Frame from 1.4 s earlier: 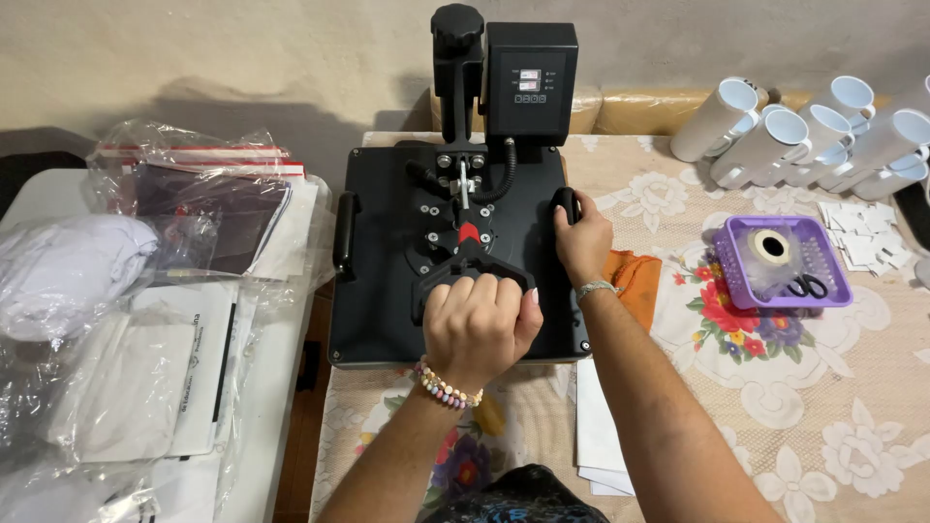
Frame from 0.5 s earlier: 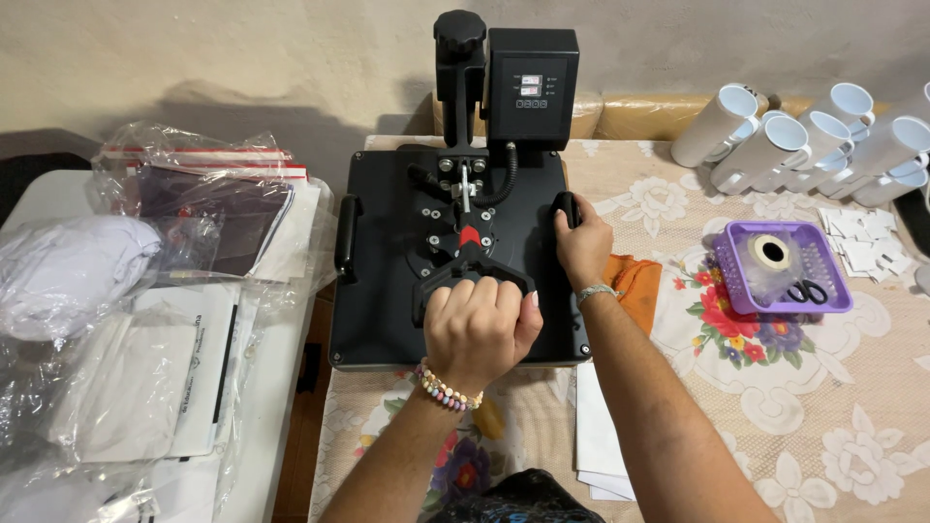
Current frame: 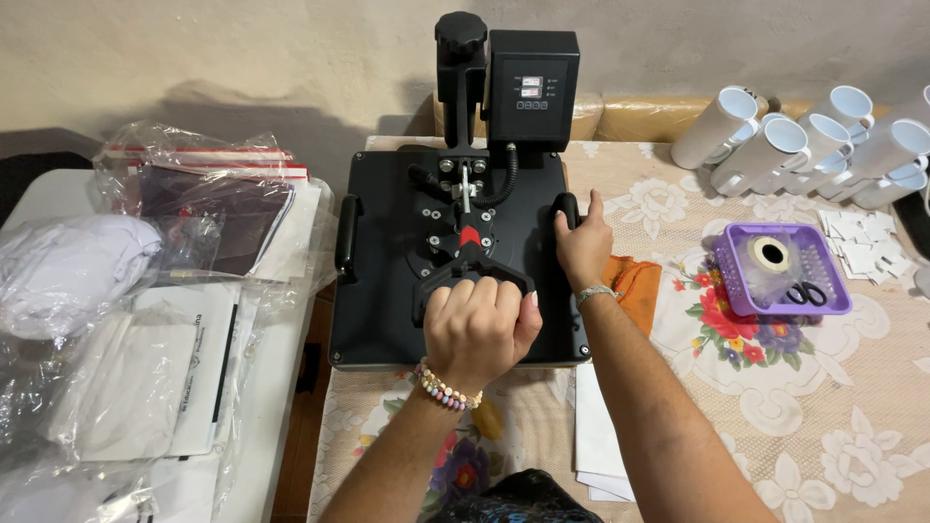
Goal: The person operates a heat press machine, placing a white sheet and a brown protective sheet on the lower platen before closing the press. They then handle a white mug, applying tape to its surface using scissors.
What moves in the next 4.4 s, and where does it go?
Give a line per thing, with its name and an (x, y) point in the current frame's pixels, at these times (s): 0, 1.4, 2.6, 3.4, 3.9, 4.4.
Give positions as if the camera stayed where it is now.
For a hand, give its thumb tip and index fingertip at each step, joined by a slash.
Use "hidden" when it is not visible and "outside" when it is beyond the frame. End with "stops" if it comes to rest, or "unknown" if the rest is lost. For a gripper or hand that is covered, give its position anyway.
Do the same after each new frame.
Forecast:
right hand: (562, 215)/(594, 192) (559, 211)/(575, 197) (560, 212)/(577, 198) (560, 211)/(576, 197) (559, 214)/(605, 188) (559, 210)/(576, 196)

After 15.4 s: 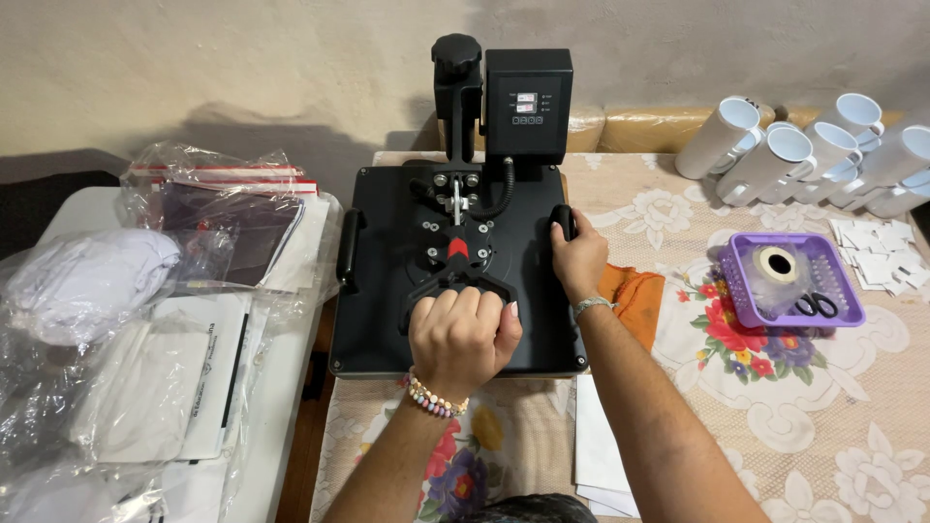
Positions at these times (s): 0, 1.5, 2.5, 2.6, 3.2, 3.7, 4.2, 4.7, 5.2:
right hand: (556, 223)/(574, 209) (554, 226)/(587, 199) (553, 231)/(586, 193) (554, 231)/(595, 193) (554, 229)/(567, 207) (551, 232)/(589, 184) (552, 231)/(563, 208) (551, 233)/(580, 188) (551, 233)/(562, 208)

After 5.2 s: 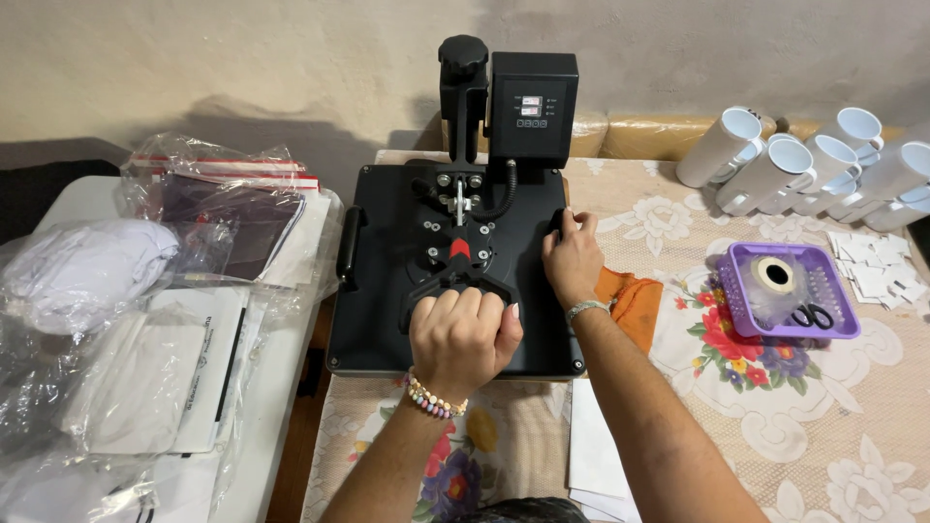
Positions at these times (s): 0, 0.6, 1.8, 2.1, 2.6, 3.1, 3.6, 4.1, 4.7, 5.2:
left hand: (514, 308)/(490, 328) (508, 307)/(485, 323) (510, 306)/(491, 326) (512, 313)/(490, 330) (516, 313)/(489, 331) (523, 325)/(488, 320) (519, 326)/(488, 311) (525, 333)/(488, 311) (518, 340)/(481, 329) (515, 330)/(474, 340)
right hand: (553, 236)/(565, 212) (551, 235)/(583, 192) (543, 245)/(567, 199) (541, 246)/(559, 210) (550, 241)/(584, 191) (551, 238)/(563, 205) (547, 237)/(561, 203) (613, 315)/(647, 288) (572, 431)/(611, 402) (581, 450)/(645, 428)

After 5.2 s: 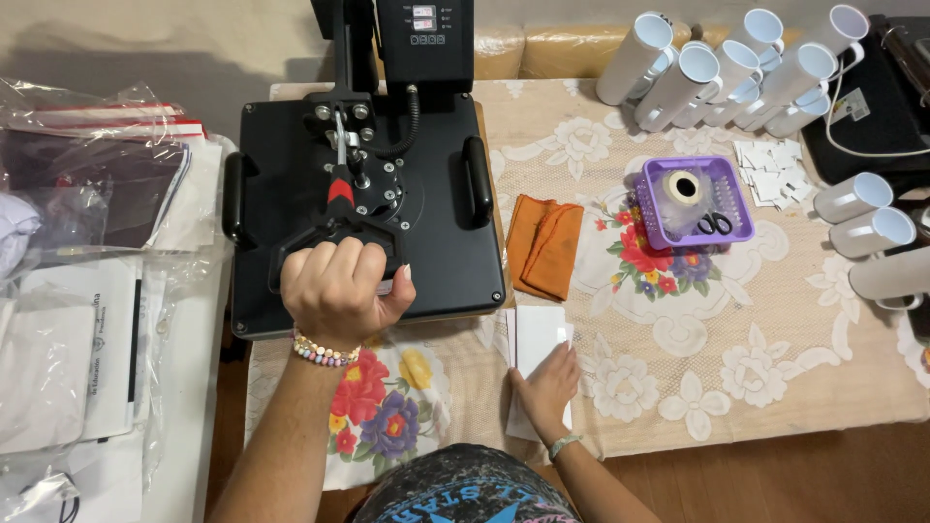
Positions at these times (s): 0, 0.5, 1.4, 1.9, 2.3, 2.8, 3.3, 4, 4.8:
black and red heat press lever handle: (340, 212) (344, 210) (357, 213) (356, 211) (348, 210) (347, 206) (327, 92) (329, 6) (332, 6)
stack of white paper sheets: (539, 369) (541, 364) (528, 351) stops
left hand: (401, 266)/(364, 280) (406, 271)/(374, 258) (407, 268)/(375, 254) (413, 262)/(378, 250) (419, 281)/(383, 240) (426, 239)/(390, 214) outside outside (228, 164)/(215, 153)
right hand: (511, 370)/(568, 343) (514, 365)/(564, 337) (442, 189)/(464, 143) (447, 176)/(478, 132) (444, 172)/(476, 132) (465, 182)/(482, 139) (462, 176)/(482, 131) stops

